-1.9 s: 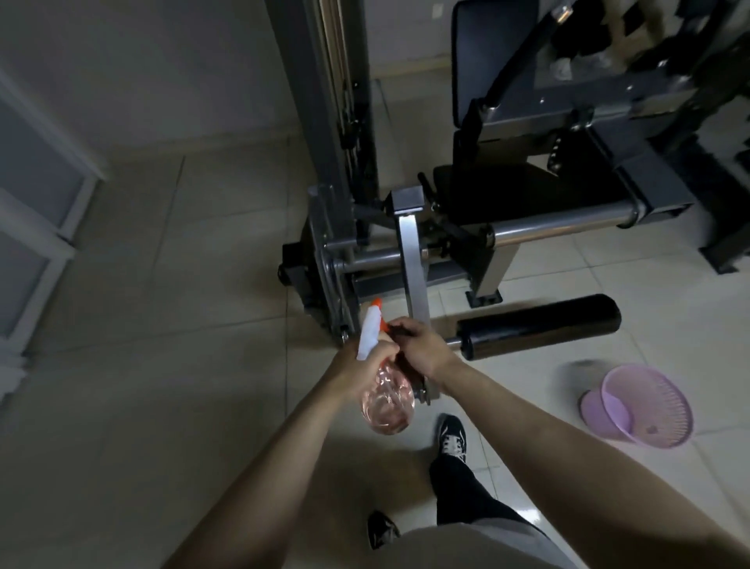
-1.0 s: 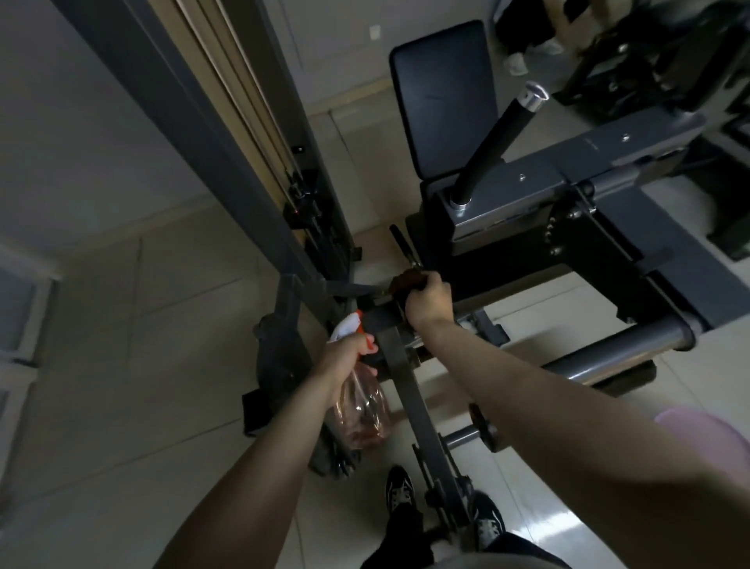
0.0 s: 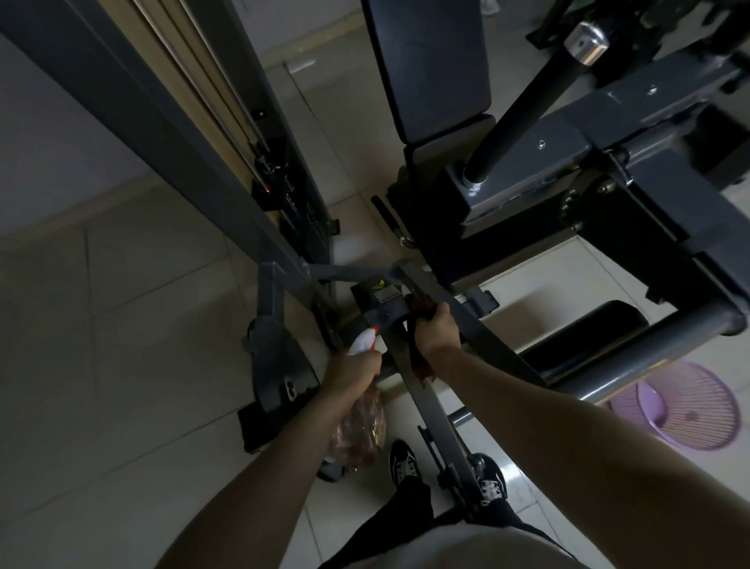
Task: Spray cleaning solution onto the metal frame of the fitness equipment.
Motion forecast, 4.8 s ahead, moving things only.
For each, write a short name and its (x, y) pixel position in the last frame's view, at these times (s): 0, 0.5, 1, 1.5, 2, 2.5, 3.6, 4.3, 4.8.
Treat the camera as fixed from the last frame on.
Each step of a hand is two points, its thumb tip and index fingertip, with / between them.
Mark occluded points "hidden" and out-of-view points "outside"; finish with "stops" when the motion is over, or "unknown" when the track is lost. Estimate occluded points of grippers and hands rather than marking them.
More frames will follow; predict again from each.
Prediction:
pink translucent spray bottle: (361, 417) (397, 472) (410, 450) (431, 483) (466, 549) outside (278, 561) (193, 491) (204, 435)
dark brown towel: (420, 323) (416, 381) (444, 400) (466, 429) (499, 479) (498, 528) (296, 519) (197, 439) (217, 405)
left hand: (378, 363)/(375, 326) (384, 417)/(389, 423) (409, 394)/(395, 373) (433, 430)/(422, 410) (465, 493)/(454, 482) (475, 537)/(470, 498) (257, 495)/(252, 475) (199, 430)/(203, 401) (213, 390)/(232, 364)
right hand: (421, 320)/(425, 311) (426, 374)/(427, 367) (450, 392)/(451, 389) (473, 421)/(476, 415) (508, 479)/(503, 463) (512, 524)/(508, 507) (302, 498)/(294, 492) (196, 425)/(192, 419) (214, 392)/(223, 389)

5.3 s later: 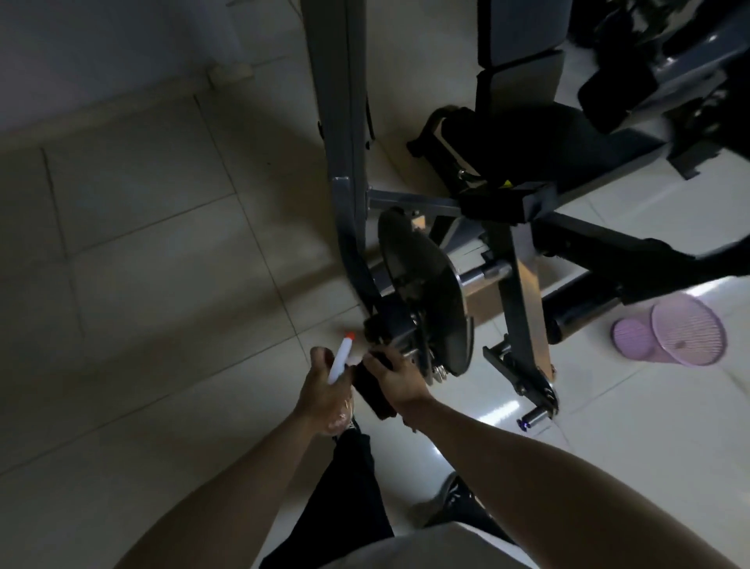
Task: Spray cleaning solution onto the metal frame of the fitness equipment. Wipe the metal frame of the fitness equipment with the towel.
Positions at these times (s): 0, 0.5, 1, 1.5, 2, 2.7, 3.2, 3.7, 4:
pink translucent spray bottle: (340, 393) (429, 501) (328, 514) (313, 527) (317, 521) hidden hidden hidden hidden
dark brown towel: (373, 385) (436, 481) (341, 511) (325, 525) (327, 512) (392, 473) (564, 436) (597, 329) (595, 216)
left hand: (348, 371)/(340, 360) (431, 467)/(420, 479) (336, 518)/(343, 524) (319, 530)/(324, 534) (323, 522)/(315, 517) (375, 464)/(375, 466) (530, 418)/(540, 406) (581, 280)/(577, 263) (574, 192)/(582, 174)
right hand: (365, 359)/(363, 356) (430, 458)/(420, 454) (337, 510)/(329, 512) (325, 532)/(319, 526) (322, 511)/(323, 507) (402, 457)/(395, 452) (587, 410)/(583, 399) (622, 296)/(622, 283) (618, 194)/(611, 187)

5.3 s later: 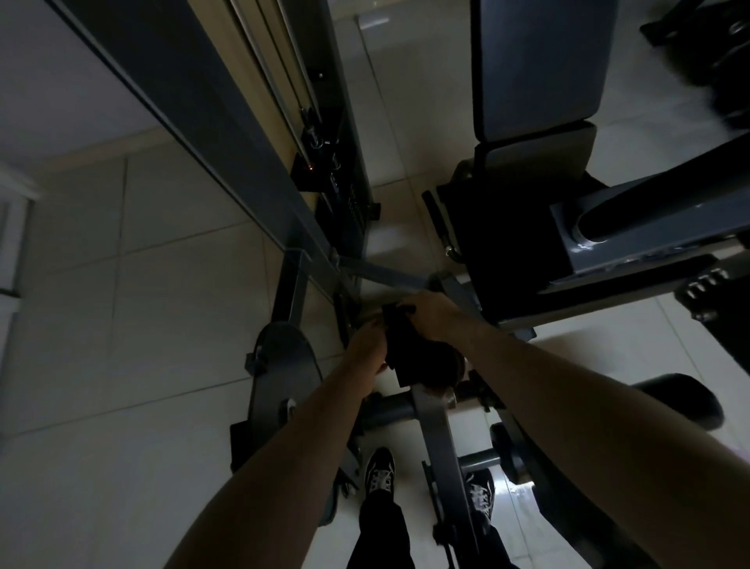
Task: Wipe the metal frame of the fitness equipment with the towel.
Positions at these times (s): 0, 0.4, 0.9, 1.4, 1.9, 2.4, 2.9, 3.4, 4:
dark brown towel: (416, 350) (421, 349) (419, 337) (419, 347) (410, 338) (416, 356) (427, 377) (358, 364) (411, 339)
left hand: (392, 322)/(396, 329) (391, 327)/(392, 329) (387, 327)/(375, 322) (378, 318)/(362, 311) (393, 339)/(385, 326) (373, 372)/(375, 357) (401, 377)/(390, 366) (365, 366)/(357, 343) (401, 320)/(401, 309)
right hand: (414, 312)/(406, 309) (405, 332)/(413, 331) (412, 308)/(413, 314) (396, 323)/(394, 327) (429, 328)/(422, 315) (398, 412)/(376, 357) (433, 385)/(450, 350) (361, 392)/(359, 342) (424, 349)/(439, 323)

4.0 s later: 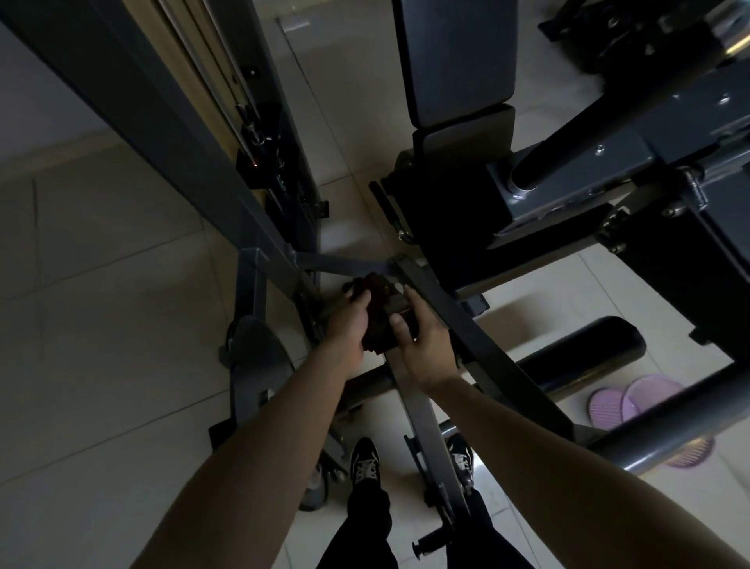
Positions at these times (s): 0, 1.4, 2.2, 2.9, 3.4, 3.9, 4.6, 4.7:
dark brown towel: (381, 310) (409, 303) (409, 315) (380, 327) (380, 332) (374, 307) (389, 321) (393, 328)
left hand: (368, 294)/(366, 285) (409, 290)/(399, 294) (404, 337)/(407, 328) (373, 311)/(383, 311) (369, 305)/(369, 307) (367, 282)/(373, 283) (376, 303)/(372, 307) (383, 316)/(383, 315)
right hand: (395, 313)/(404, 289) (433, 293)/(421, 289) (434, 309)/(420, 303) (404, 296)/(396, 299) (399, 295)/(393, 297) (404, 292)/(391, 290) (410, 282)/(401, 291) (415, 286)/(404, 294)

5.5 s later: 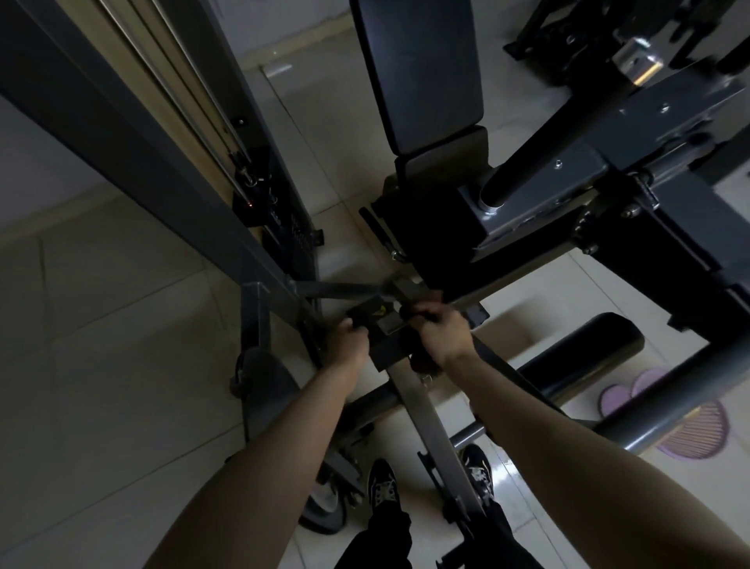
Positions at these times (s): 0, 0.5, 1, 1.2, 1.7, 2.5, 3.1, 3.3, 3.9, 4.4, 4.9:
dark brown towel: (423, 340) (383, 305) (372, 305) (376, 304) (406, 352) (440, 472) (398, 375) (396, 375) (409, 391) (410, 400) (404, 381)
left hand: (361, 330)/(356, 317) (364, 318)/(362, 305) (369, 316)/(369, 308) (362, 316)/(360, 306) (366, 323)/(351, 304) (439, 471)/(431, 452) (407, 386)/(401, 367) (404, 386)/(402, 371) (384, 396)/(372, 374) (417, 405)/(383, 374) (393, 403)/(384, 377)
right hand: (416, 313)/(409, 304) (389, 299)/(386, 308) (371, 297)/(370, 309) (389, 302)/(382, 312) (411, 321)/(397, 323) (457, 470)/(441, 450) (416, 386)/(409, 364) (415, 386)/(405, 370) (434, 370)/(426, 361) (418, 393)/(411, 375) (419, 382)/(413, 370)

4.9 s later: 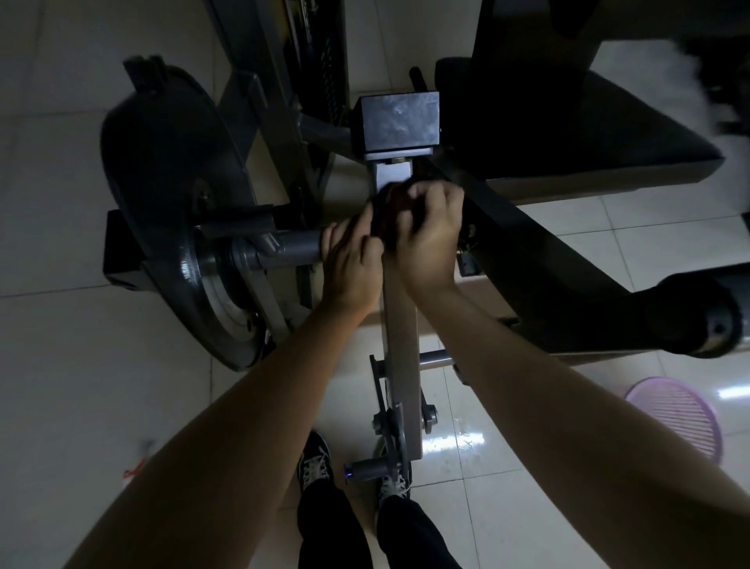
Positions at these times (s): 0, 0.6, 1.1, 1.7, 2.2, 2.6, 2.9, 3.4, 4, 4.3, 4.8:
dark brown towel: (394, 211) (391, 197) (388, 194) (402, 289) (393, 211) (400, 304) (390, 221) (392, 247) (388, 196) (391, 182) (394, 241)
left hand: (368, 235)/(368, 211) (380, 246)/(368, 212) (382, 248)/(375, 216) (375, 259)/(365, 210) (380, 280)/(376, 275) (375, 283)/(379, 286) (379, 283)/(380, 284) (380, 295)/(379, 290) (397, 220)/(368, 184) (387, 195)/(367, 170) (390, 256)/(377, 231)
right hand: (414, 220)/(412, 199) (408, 199)/(405, 183) (397, 201)/(396, 177) (396, 306)/(399, 287) (392, 223)/(385, 204) (399, 313)/(398, 298) (393, 235)/(390, 212) (382, 266)/(374, 255) (418, 203)/(416, 182) (409, 195)/(416, 164) (416, 251)/(410, 222)

